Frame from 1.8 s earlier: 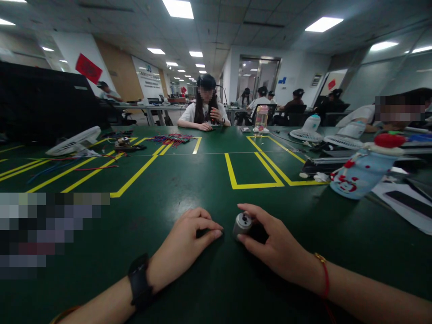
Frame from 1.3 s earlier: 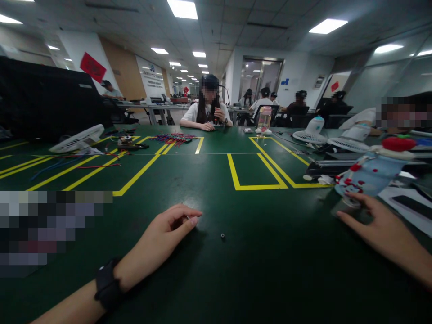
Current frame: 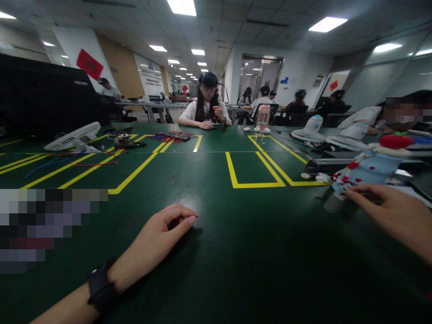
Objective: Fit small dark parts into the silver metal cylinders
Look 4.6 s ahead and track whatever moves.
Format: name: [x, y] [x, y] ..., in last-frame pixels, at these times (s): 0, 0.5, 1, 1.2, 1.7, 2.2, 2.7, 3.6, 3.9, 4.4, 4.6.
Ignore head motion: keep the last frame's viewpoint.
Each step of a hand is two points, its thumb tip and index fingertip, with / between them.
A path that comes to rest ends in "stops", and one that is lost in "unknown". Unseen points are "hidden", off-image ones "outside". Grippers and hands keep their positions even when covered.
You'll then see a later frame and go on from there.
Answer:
silver metal cylinder: [334, 202] [334, 202] [307, 201] [248, 224] [239, 227] [249, 222] [337, 209] [337, 209] [337, 209] [311, 204] [245, 227]
small dark nut-like part: hidden hidden hidden [253, 218] [239, 221] [220, 233] [220, 233] hidden hidden hidden [247, 217]
left hand: [196, 217]/[200, 218] [197, 217]/[200, 220] [197, 219]/[200, 221] [198, 220]/[201, 222] [237, 213]/[243, 217] [216, 232]/[224, 223] [195, 216]/[200, 214] [196, 222]/[202, 219] [196, 222]/[202, 219] stops
right hand: [349, 195]/[350, 195] [345, 194]/[345, 193] [309, 202]/[307, 187] [254, 230]/[244, 205] [238, 243]/[236, 212] [252, 233]/[248, 202] [323, 214]/[334, 187] [351, 202]/[347, 199] [347, 200]/[345, 199] [315, 211]/[309, 194] [251, 234]/[240, 211]

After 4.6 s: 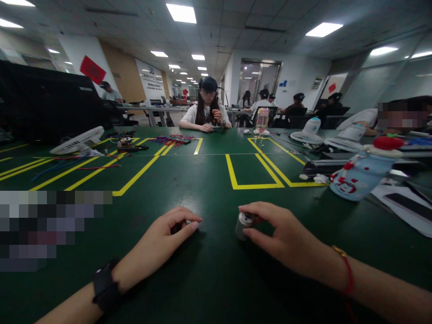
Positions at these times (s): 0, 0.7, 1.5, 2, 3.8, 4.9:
silver metal cylinder: [244, 225] [240, 225] [337, 208] [337, 208] [335, 209] [241, 230]
small dark nut-like part: [246, 216] [238, 221] [238, 221] hidden hidden [241, 224]
left hand: [198, 222]/[204, 222] [225, 222]/[229, 222] [193, 212]/[198, 214] [193, 216]/[197, 218] [198, 235]/[208, 231] [237, 219]/[241, 225]
right hand: [249, 233]/[239, 211] [242, 240]/[237, 217] [321, 213]/[329, 190] [258, 213]/[255, 211] [340, 207]/[342, 197] [244, 242]/[236, 223]

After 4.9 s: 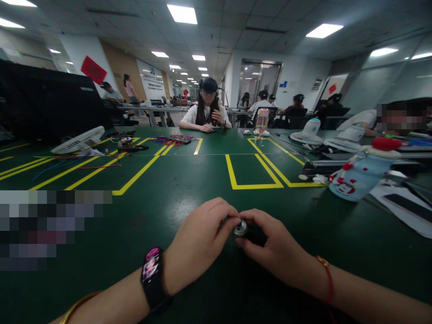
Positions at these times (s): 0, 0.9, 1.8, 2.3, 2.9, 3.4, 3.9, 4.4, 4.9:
silver metal cylinder: [240, 229] [292, 207] [334, 210] [334, 210] [320, 203] [240, 226] [243, 229] [339, 208] [340, 211]
small dark nut-like part: [240, 223] [221, 233] [221, 233] [221, 233] [221, 233] [221, 233] [230, 239] [228, 239] hidden
left hand: [236, 218]/[239, 224] [194, 223]/[200, 219] [184, 229]/[190, 231] [184, 230]/[191, 230] [184, 230]/[191, 230] [226, 224]/[234, 221] [228, 235]/[232, 239] [177, 222]/[184, 216] [180, 230]/[190, 220]
right hand: [243, 241]/[235, 223] [295, 212]/[295, 195] [266, 209]/[262, 206] [345, 197]/[344, 198] [323, 206]/[320, 193] [241, 239]/[240, 201] [244, 246]/[237, 217] [331, 208]/[336, 195] [237, 246]/[230, 235]

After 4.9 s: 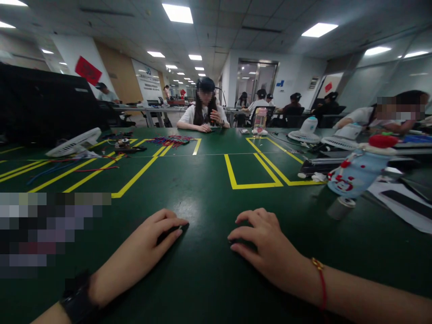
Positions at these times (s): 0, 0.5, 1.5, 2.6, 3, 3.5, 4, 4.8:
silver metal cylinder: [341, 208] [341, 208] [341, 208] [247, 233] [250, 235] [337, 208] stops
left hand: [181, 232]/[191, 221] [178, 235]/[195, 226] [180, 235]/[195, 225] [245, 224]/[249, 229] [236, 242]/[240, 245] [178, 228]/[184, 223] [177, 233]/[187, 226] [172, 242]/[186, 229]
right hand: [238, 246]/[232, 235] [344, 197]/[347, 200] [348, 199]/[350, 198] [247, 252]/[240, 220] [252, 252]/[245, 221] [327, 212]/[331, 195] [243, 243]/[238, 239] [342, 195]/[344, 194]

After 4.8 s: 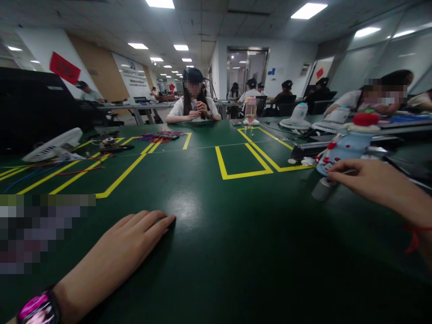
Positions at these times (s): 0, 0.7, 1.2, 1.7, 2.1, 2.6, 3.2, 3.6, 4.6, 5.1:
silver metal cylinder: [323, 189] [323, 189] [323, 189] [323, 189] [323, 189] [318, 186] [322, 188] [322, 188] [320, 187] [228, 219]
small dark nut-like part: hidden [328, 179] hidden hidden hidden hidden hidden hidden hidden [231, 211]
right hand: [327, 175]/[329, 175] [332, 179]/[332, 178] [329, 178]/[330, 178] [324, 177]/[326, 176] [325, 176]/[327, 175] [323, 177]/[328, 177] [329, 174]/[326, 175] [326, 178]/[328, 178] [327, 181]/[323, 174] [236, 228]/[226, 201]

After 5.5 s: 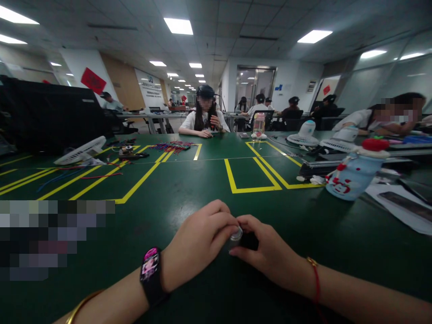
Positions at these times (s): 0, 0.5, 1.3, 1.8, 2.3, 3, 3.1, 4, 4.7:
silver metal cylinder: [236, 235] [242, 236] [327, 209] [327, 209] [327, 209] [235, 234] [236, 232] [243, 235] hidden
small dark nut-like part: [238, 235] [232, 244] [228, 243] stops
left hand: [232, 225]/[239, 231] [229, 243]/[236, 239] [187, 229]/[193, 229] [188, 229]/[196, 226] [189, 229]/[197, 225] [191, 228]/[200, 224] [204, 229]/[212, 223] [228, 239]/[231, 242] [190, 228]/[195, 227]
right hand: [235, 257]/[232, 230] [246, 249]/[239, 220] [253, 238]/[244, 223] [319, 196]/[318, 190] unknown

